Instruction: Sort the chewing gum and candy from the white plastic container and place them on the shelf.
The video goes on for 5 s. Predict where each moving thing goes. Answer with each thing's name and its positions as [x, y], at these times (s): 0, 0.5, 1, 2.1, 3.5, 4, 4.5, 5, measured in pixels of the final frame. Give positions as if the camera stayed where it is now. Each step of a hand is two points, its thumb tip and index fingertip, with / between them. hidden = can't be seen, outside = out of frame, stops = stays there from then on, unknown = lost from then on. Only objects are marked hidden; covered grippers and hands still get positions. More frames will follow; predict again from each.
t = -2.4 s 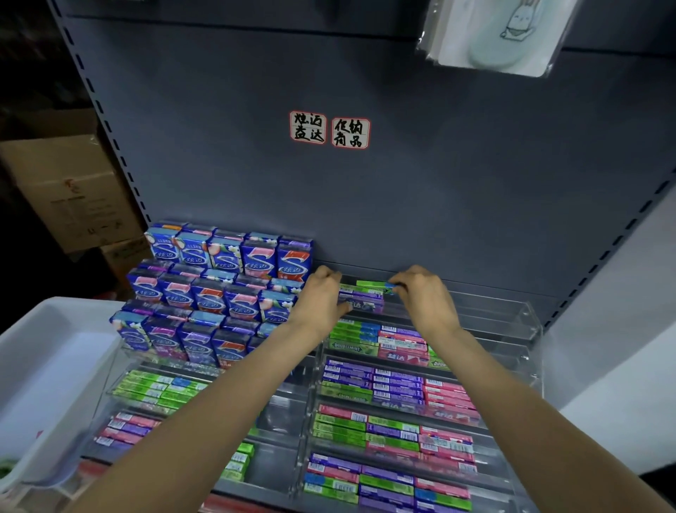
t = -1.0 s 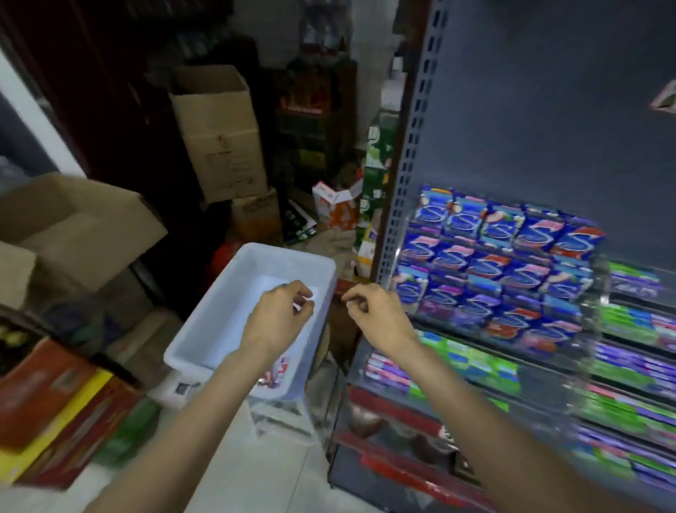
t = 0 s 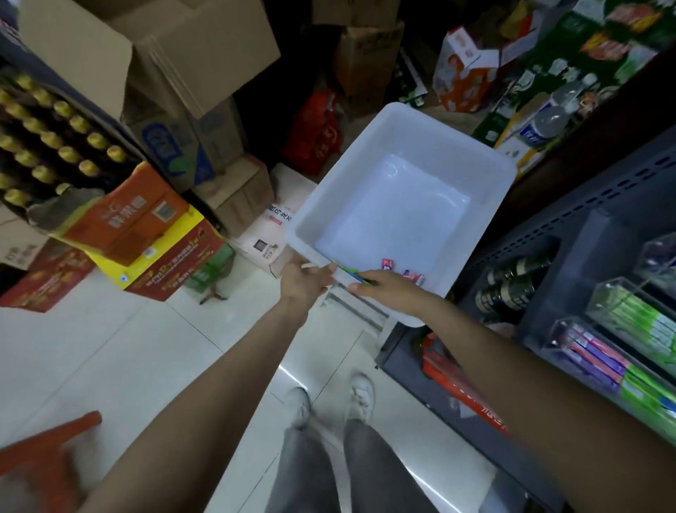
green and blue Doublemint gum pack: [351, 273] [368, 279] [388, 273] outside outside outside outside outside
pink Extra gum pack: hidden hidden [379, 288] outside outside outside outside outside
left hand: [327, 265]/[322, 263] [336, 264]/[325, 269] [336, 263]/[331, 279] outside outside outside outside outside
right hand: [344, 284]/[345, 284] [359, 296]/[359, 274] [379, 279]/[380, 269] outside outside outside outside outside

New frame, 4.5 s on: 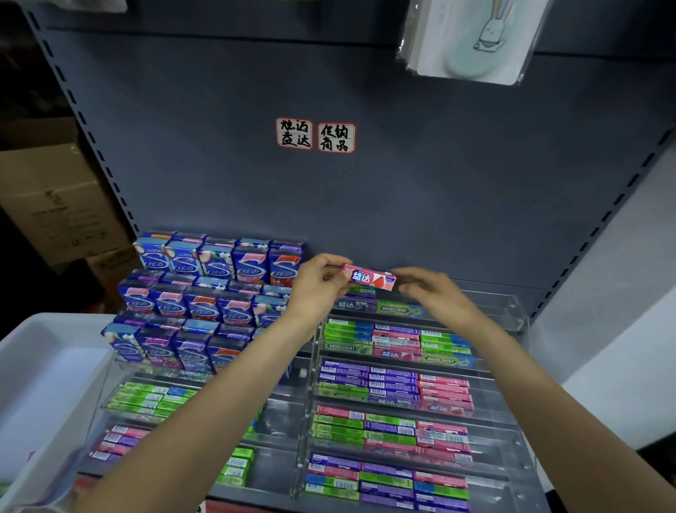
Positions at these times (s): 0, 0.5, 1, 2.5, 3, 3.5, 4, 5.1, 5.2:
pink Extra gum pack: [369, 278] [412, 288] [396, 299] stops
pink Extra gum pack: hidden hidden hidden hidden outside [46, 463] [43, 454] outside [8, 303]
left hand: [347, 270]/[352, 260] [362, 305]/[369, 276] [348, 301]/[368, 282] [9, 373]/[22, 371] outside/[14, 430] [43, 469]/[72, 445] [44, 460]/[50, 452] outside [21, 318]/[21, 316]
right hand: [396, 288]/[386, 273] [422, 287]/[415, 280] [410, 295]/[404, 296] [18, 383]/[19, 379] [31, 433]/[74, 394] [43, 440]/[78, 397] [45, 443]/[75, 399] outside [25, 323]/[32, 311]

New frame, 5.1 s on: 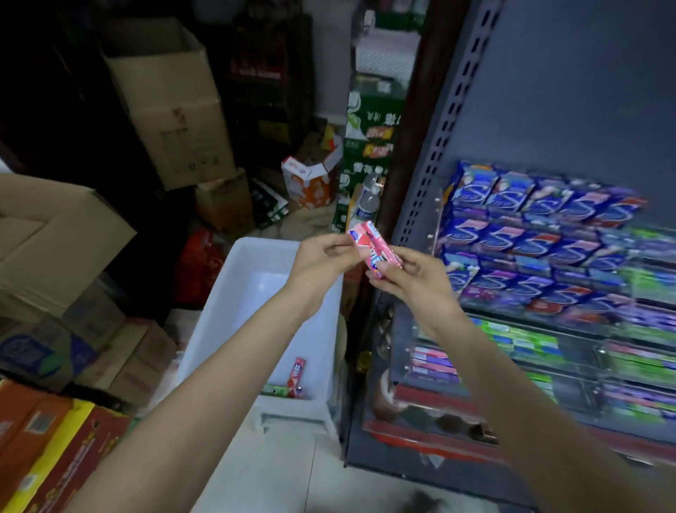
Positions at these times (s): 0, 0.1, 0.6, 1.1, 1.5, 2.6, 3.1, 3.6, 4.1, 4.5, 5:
pink Extra gum pack: [382, 245] [434, 229] outside outside outside outside outside outside outside hidden hidden
pink Extra gum pack: [365, 250] [426, 238] outside outside outside outside outside outside outside outside outside
left hand: [367, 251]/[366, 243] [420, 244]/[422, 242] outside outside outside outside outside outside outside [668, 240]/[661, 229] [343, 320]/[345, 321]
right hand: [378, 264]/[374, 250] [431, 249]/[421, 238] outside outside outside outside outside outside outside outside/[668, 238] [388, 315]/[373, 310]

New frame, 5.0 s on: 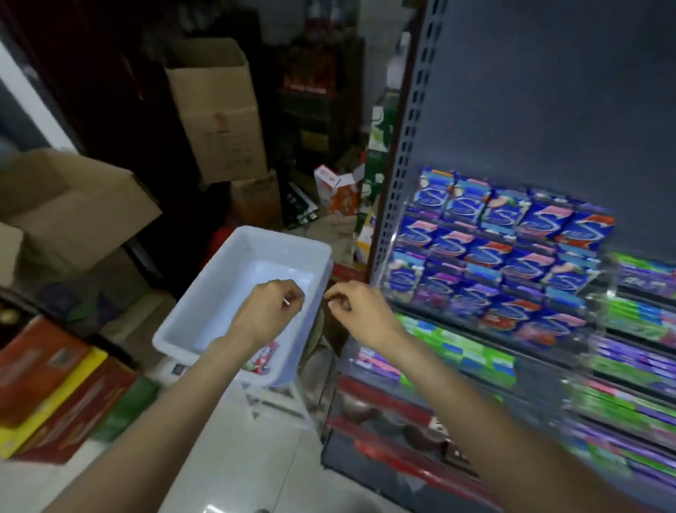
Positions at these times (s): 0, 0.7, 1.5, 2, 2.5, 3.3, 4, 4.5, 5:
green Doublemint gum pack: [291, 371] [223, 356] [230, 354] [238, 303] [319, 233] outside outside stops
pink Extra gum pack: hidden hidden [255, 370] [235, 325] [282, 234] outside outside outside outside
left hand: [297, 299]/[300, 301] [206, 360]/[208, 352] [202, 359]/[204, 362] [234, 323]/[230, 332] [286, 233]/[290, 231] outside outside outside outside
right hand: [334, 299]/[324, 294] [232, 356]/[239, 351] [235, 367]/[238, 365] [237, 307]/[240, 312] [329, 234]/[325, 230] outside outside outside outside

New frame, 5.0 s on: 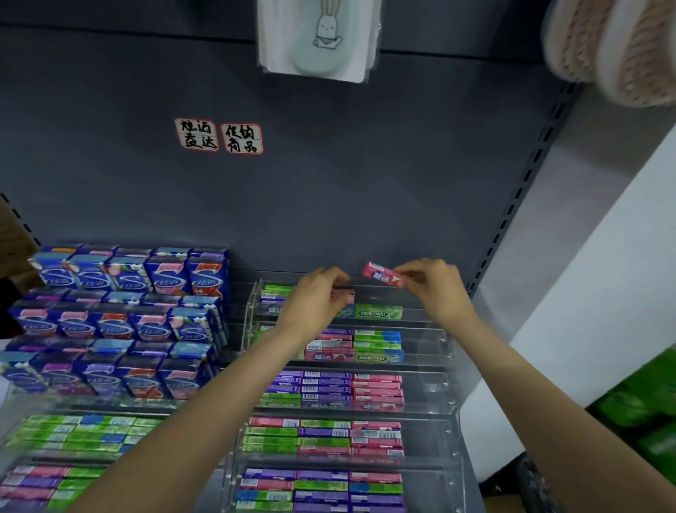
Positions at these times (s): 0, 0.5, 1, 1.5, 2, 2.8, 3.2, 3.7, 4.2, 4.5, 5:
pink Extra gum pack: [384, 275] [373, 302] stops
left hand: [352, 294]/[346, 277] [336, 305]/[339, 285] [319, 297]/[323, 280] [6, 380]/[16, 367] outside outside outside outside outside outside outside
right hand: [398, 281]/[392, 271] [373, 306]/[374, 301] [349, 301]/[350, 282] [50, 361]/[51, 352] outside outside/[2, 426] outside outside outside outside outside

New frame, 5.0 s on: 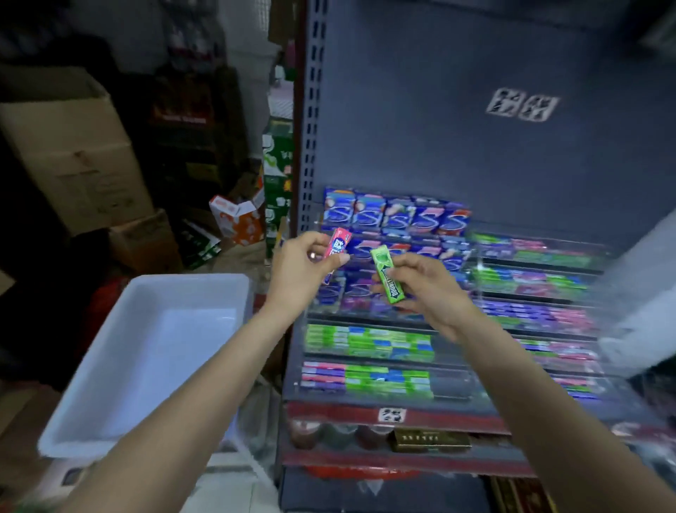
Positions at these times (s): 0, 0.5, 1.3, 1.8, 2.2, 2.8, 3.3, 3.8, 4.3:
pink Extra gum pack: [336, 251] [527, 235] [547, 226] [550, 228] [558, 231] [571, 225] [574, 242] [557, 243] [554, 243]
green Doublemint gum pack: [388, 274] [591, 250] [579, 242] [572, 246] [569, 248] [614, 240] stops
left hand: [346, 255]/[337, 249] [526, 241]/[526, 224] [543, 229]/[541, 220] [547, 230]/[545, 221] [551, 233]/[553, 225] [574, 227]/[562, 213] [556, 254]/[550, 237] [548, 255]/[546, 236] [542, 250]/[533, 236]
right hand: [385, 271]/[379, 270] [581, 254]/[592, 239] [577, 247]/[581, 241] [579, 243]/[560, 241] [575, 248]/[554, 242] [585, 231]/[574, 226] [591, 242]/[579, 235] [565, 248]/[554, 243] [561, 253]/[553, 238]

